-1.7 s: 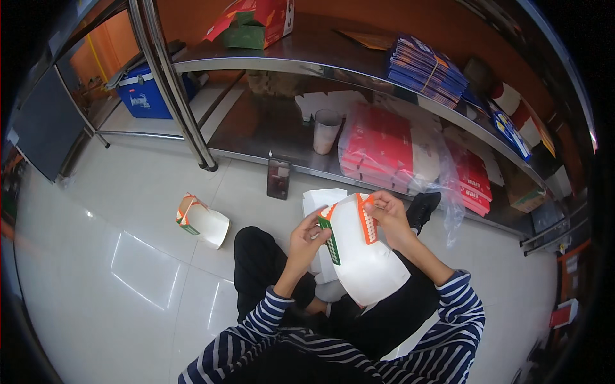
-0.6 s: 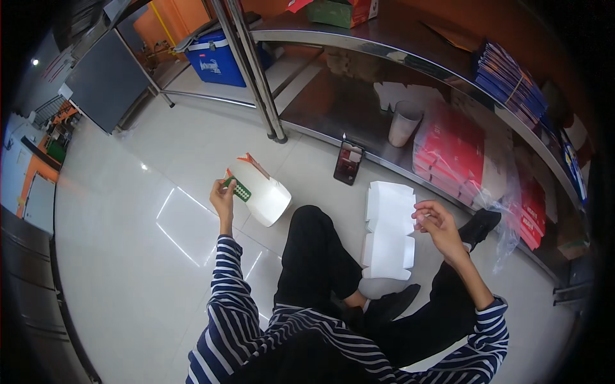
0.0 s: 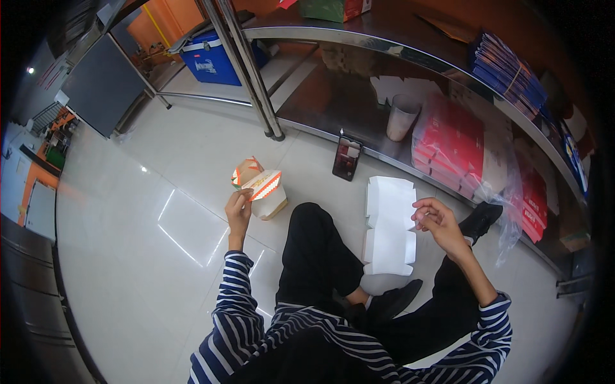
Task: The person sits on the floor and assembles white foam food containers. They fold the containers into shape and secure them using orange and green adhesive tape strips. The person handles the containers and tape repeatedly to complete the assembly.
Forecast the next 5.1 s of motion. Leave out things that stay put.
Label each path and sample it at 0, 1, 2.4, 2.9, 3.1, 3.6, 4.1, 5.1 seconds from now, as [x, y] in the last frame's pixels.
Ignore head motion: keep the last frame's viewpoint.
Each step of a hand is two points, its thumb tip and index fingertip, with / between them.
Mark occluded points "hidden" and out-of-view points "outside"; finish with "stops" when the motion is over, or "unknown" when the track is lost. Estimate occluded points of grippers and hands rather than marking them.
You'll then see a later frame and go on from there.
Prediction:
white, orange and green paper food box: [264, 191] [257, 192] [240, 228] [244, 225] [245, 224] [250, 221] [240, 236] [239, 246]
white, orange and green paper food box: [250, 175] [250, 175] [246, 206] [249, 204] [248, 203] [256, 205] [249, 215] [243, 229]
left hand: [250, 196]/[248, 192] [236, 184]/[231, 174] [223, 222]/[227, 213] [232, 219]/[236, 208] [235, 222]/[233, 204] [248, 230]/[246, 208] [232, 234]/[240, 226] [233, 254]/[239, 242]
right hand: [419, 218]/[414, 209] [410, 229]/[405, 222] [261, 226]/[267, 224] [261, 231]/[264, 230] [261, 231]/[263, 223] [259, 224]/[263, 209] [254, 225]/[258, 218] [246, 240]/[246, 228]

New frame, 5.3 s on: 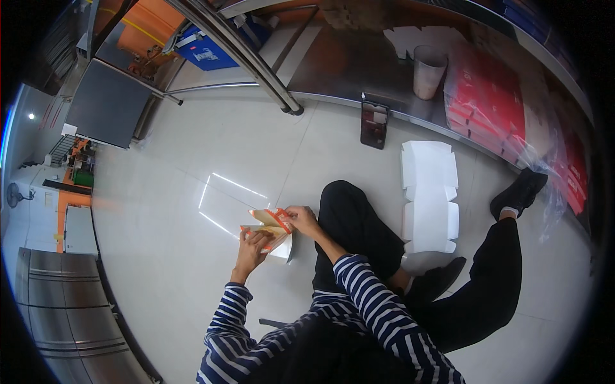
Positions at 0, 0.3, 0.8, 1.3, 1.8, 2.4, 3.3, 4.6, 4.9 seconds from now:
white, orange and green paper food box: [273, 238] [271, 245] [278, 243] [284, 240] [283, 246] [286, 247] [287, 239] [289, 245] [279, 235]
white, orange and green paper food box: [273, 220] [273, 223] [274, 220] [275, 219] [275, 227] [273, 228] [279, 210] [289, 215] [267, 213]
left hand: [269, 250]/[273, 238] [271, 262]/[274, 249] [277, 253]/[278, 240] [279, 234]/[279, 223] [281, 241]/[260, 217] [281, 251]/[269, 231] [274, 225]/[272, 220] [282, 227]/[276, 214] [263, 228]/[256, 214]
right hand: [281, 220]/[282, 213] [283, 216]/[285, 214] [285, 214]/[287, 212] [288, 216]/[285, 215] [296, 220]/[295, 221] [290, 235]/[279, 215] [294, 213]/[296, 203] [289, 237]/[282, 231] [288, 215]/[289, 201]

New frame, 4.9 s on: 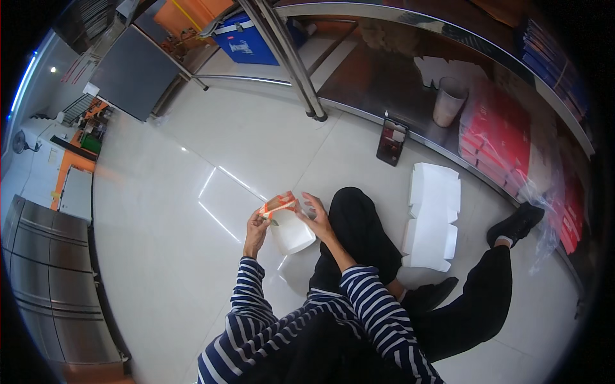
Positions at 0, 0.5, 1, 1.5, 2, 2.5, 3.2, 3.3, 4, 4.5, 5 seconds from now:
white, orange and green paper food box: [288, 227] [295, 230] [290, 238] [285, 235] [284, 232] [268, 213] stops
white, orange and green paper food box: [282, 203] [288, 207] [289, 217] [274, 214] [271, 213] [255, 197] stops
left hand: [272, 218]/[268, 203] [290, 224]/[279, 201] [276, 209]/[269, 212] [271, 218]/[259, 210] [300, 259]/[300, 245] [285, 239]/[285, 232] [373, 232]/[376, 218] [389, 262]/[398, 247] outside [146, 335]/[153, 352] [413, 264]/[420, 253]
right hand: [300, 209]/[303, 196] [301, 214]/[304, 209] [296, 229]/[305, 211] [305, 237]/[305, 217] [308, 232]/[309, 216] [312, 215]/[311, 211] [383, 213]/[366, 218] [399, 233]/[379, 235] outside/[522, 374] unknown

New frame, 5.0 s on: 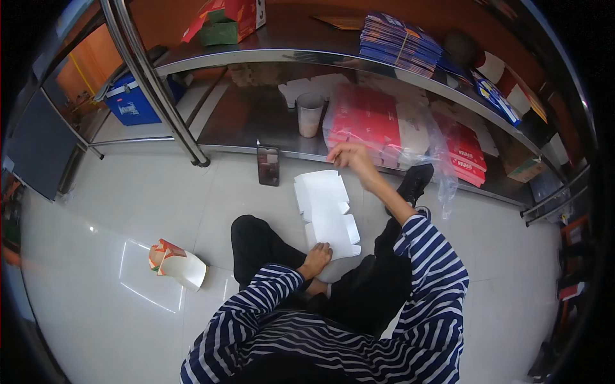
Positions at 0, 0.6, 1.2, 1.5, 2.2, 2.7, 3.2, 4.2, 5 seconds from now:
printed paper food box blank: [327, 214] [334, 204] [322, 209] [317, 217] [309, 195] [305, 189] [318, 184] [344, 170] [332, 181]
left hand: [329, 263]/[330, 252] [334, 235]/[338, 228] [311, 196]/[308, 187] [318, 202]/[311, 193] [330, 213]/[329, 207] [336, 218]/[330, 206] [290, 218]/[290, 197] [303, 211]/[301, 186] [300, 205]/[298, 187]
right hand: [348, 158]/[336, 156] [341, 206]/[337, 201] [339, 171]/[336, 159] [341, 179]/[340, 171] [346, 201]/[339, 200] [341, 218]/[340, 212] [345, 156]/[346, 130] [326, 207]/[315, 198] [339, 204]/[325, 197]

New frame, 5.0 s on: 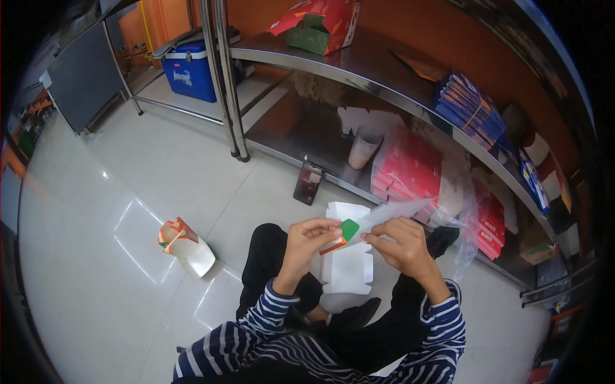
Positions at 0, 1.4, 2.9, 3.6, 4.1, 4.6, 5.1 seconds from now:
printed paper food box blank: [375, 221] [362, 214] [385, 195] [378, 247] [382, 242] [337, 236] [339, 250]
left hand: [339, 235]/[341, 217] [336, 256]/[350, 237] [339, 253]/[321, 195] [340, 254]/[346, 236] [323, 234]/[321, 195] [318, 235]/[320, 211] [325, 253]/[332, 235]
right hand: [377, 246]/[368, 236] [357, 258]/[351, 253] [331, 244]/[335, 242] [330, 245]/[332, 223] [344, 235]/[341, 226] [369, 186]/[362, 185] [351, 240]/[346, 226]

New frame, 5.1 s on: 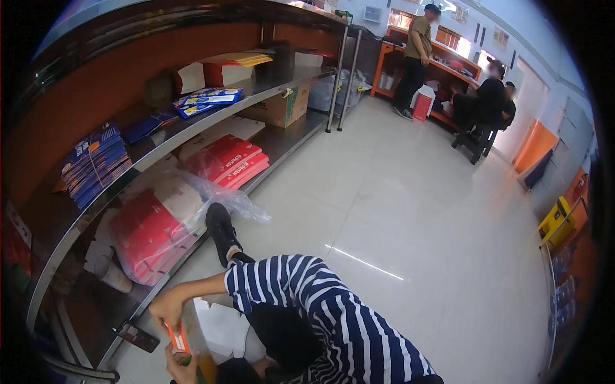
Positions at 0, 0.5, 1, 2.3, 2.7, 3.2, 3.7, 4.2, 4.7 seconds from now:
printed paper food box blank: [192, 346] [187, 323] [188, 335] [182, 308] [181, 310] [179, 307] stops
left hand: [195, 356]/[177, 346] [181, 351]/[173, 349] [186, 347]/[179, 344] [198, 336]/[192, 334] [198, 337]/[191, 333] [197, 343]/[192, 339] [187, 346]/[181, 341] [184, 346]/[179, 343] [186, 342]/[180, 337]
right hand: [180, 335]/[168, 333] [183, 326]/[179, 325] [187, 311]/[183, 310] [196, 322]/[195, 323] [205, 330]/[199, 323] [201, 342]/[197, 329] [194, 343]/[187, 333] [192, 346]/[184, 336] [193, 337]/[188, 334]

